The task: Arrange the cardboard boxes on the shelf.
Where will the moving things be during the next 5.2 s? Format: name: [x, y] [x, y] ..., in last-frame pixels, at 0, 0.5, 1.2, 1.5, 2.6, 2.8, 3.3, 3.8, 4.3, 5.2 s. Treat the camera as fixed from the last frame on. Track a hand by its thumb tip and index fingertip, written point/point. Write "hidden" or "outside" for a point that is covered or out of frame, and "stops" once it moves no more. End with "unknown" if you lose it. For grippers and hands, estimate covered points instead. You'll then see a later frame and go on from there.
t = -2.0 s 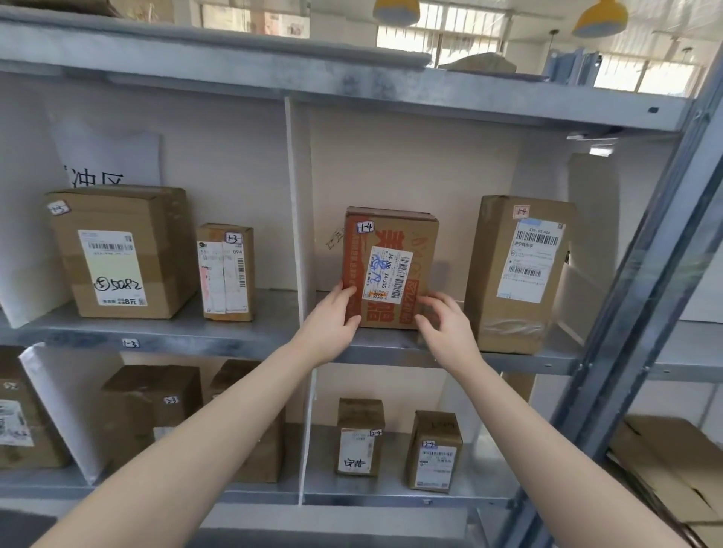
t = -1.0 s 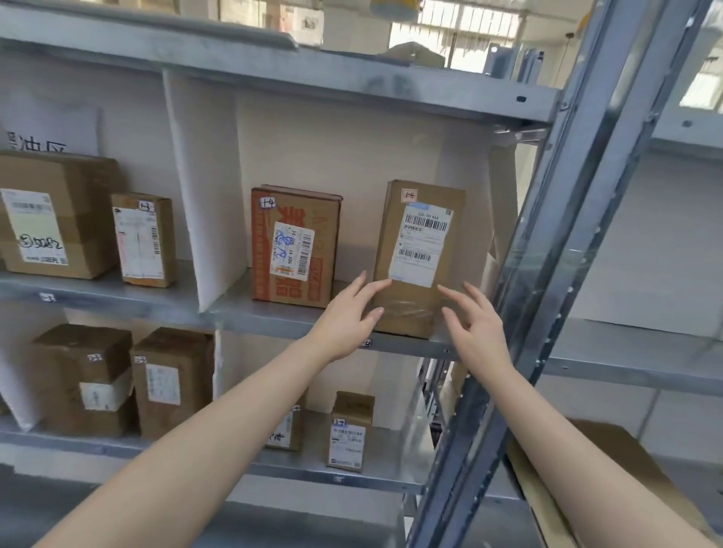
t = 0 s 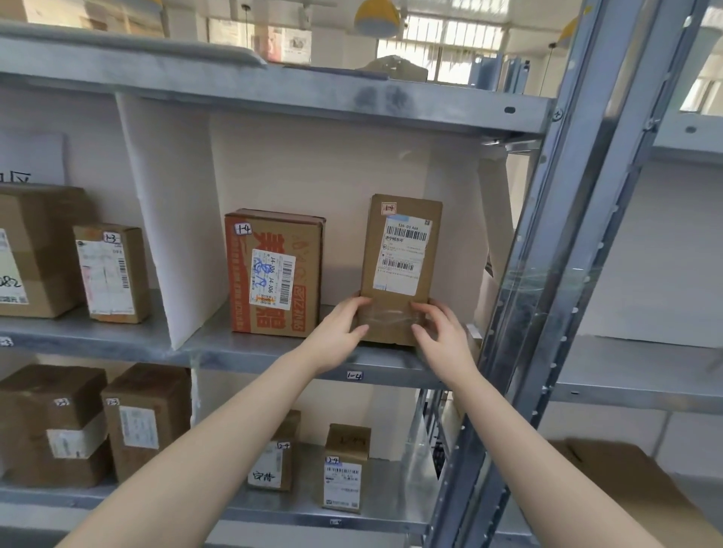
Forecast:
tall brown box with blue-topped barcode label: [399, 269] [400, 271] [398, 270] [398, 296] [398, 296] [398, 296] hidden hidden hidden hidden
small brown box with barcode label and writing on top: [345, 468] [345, 468] [345, 468] [345, 468] [345, 468] [345, 468] [345, 468] [356, 454] stops
left hand: [366, 325]/[368, 300] [372, 331]/[374, 308] [378, 345]/[378, 316] [354, 353]/[355, 329] [310, 516]/[319, 484] [313, 512]/[320, 484] [322, 520]/[331, 481] [338, 508]/[340, 471] [259, 502]/[270, 479] [253, 479]/[257, 454]
right hand: [414, 326]/[410, 307] [414, 332]/[410, 312] [421, 348]/[418, 322] [425, 383]/[419, 356] [364, 547]/[366, 509] [361, 536]/[365, 502] [354, 530]/[354, 494] [363, 504]/[364, 478] [313, 517]/[306, 492] [288, 486]/[290, 460]

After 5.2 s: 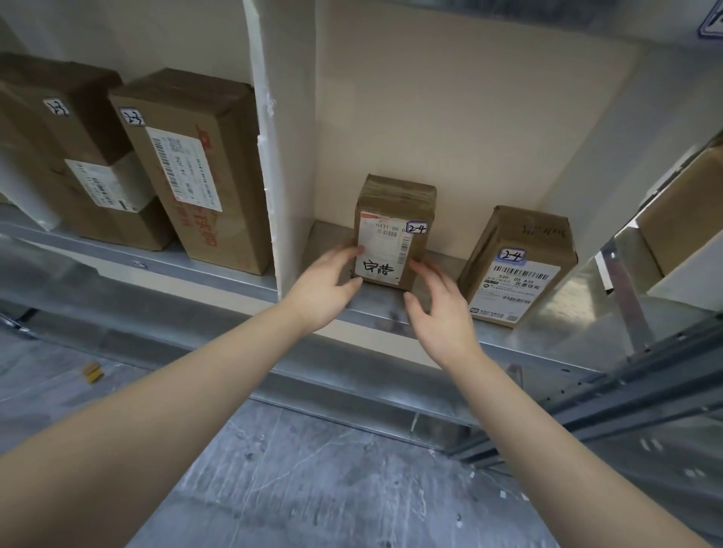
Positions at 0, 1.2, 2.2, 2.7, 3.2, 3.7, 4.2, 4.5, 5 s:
small brown box with handwritten white label: [392, 232] [356, 238] stops
wide taped brown box with small wraparound label: [85, 153] [85, 153] [85, 153] [85, 153] [91, 135] [63, 134] [23, 130] [23, 130] [81, 136]
left hand: [358, 275]/[361, 244] [107, 257]/[130, 206] [103, 243]/[133, 211] outside/[24, 181] [43, 211]/[59, 169] [39, 223]/[57, 181] outside outside [36, 214]/[57, 171]
right hand: [408, 293]/[410, 261] [169, 259]/[199, 215] [165, 272]/[184, 234] [95, 231]/[112, 193] [109, 214]/[133, 176] [95, 233]/[120, 195] outside/[27, 216] [4, 224]/[54, 189] [114, 217]/[141, 186]

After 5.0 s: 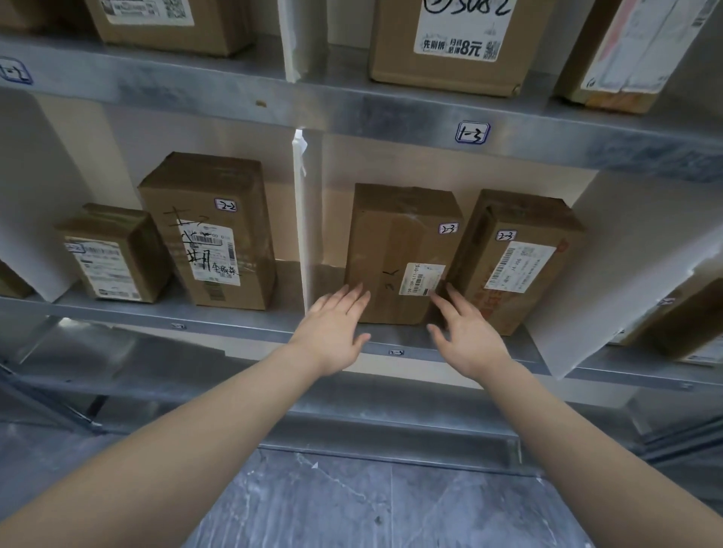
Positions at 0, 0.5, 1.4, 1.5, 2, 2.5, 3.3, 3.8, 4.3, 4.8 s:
wide taped brown box with small wraparound label: [401, 254] [397, 251] [386, 269] [386, 269] [386, 269] [386, 269] [386, 269] [386, 269] hidden hidden
small taped brown box with red-topped label: [113, 253] [113, 253] [113, 253] [113, 253] [113, 253] [113, 253] [128, 238] stops
left hand: [370, 327]/[369, 284] [363, 337]/[364, 295] [170, 310]/[178, 270] [172, 306]/[181, 266] [169, 304]/[179, 265] [33, 310]/[46, 268] [89, 299]/[105, 261] outside outside outside
right hand: [429, 320]/[432, 288] [423, 336]/[425, 301] [230, 309]/[245, 274] [234, 307]/[248, 272] [228, 314]/[241, 280] [107, 306]/[121, 272] [129, 298]/[149, 266] [34, 344]/[69, 307] outside outside

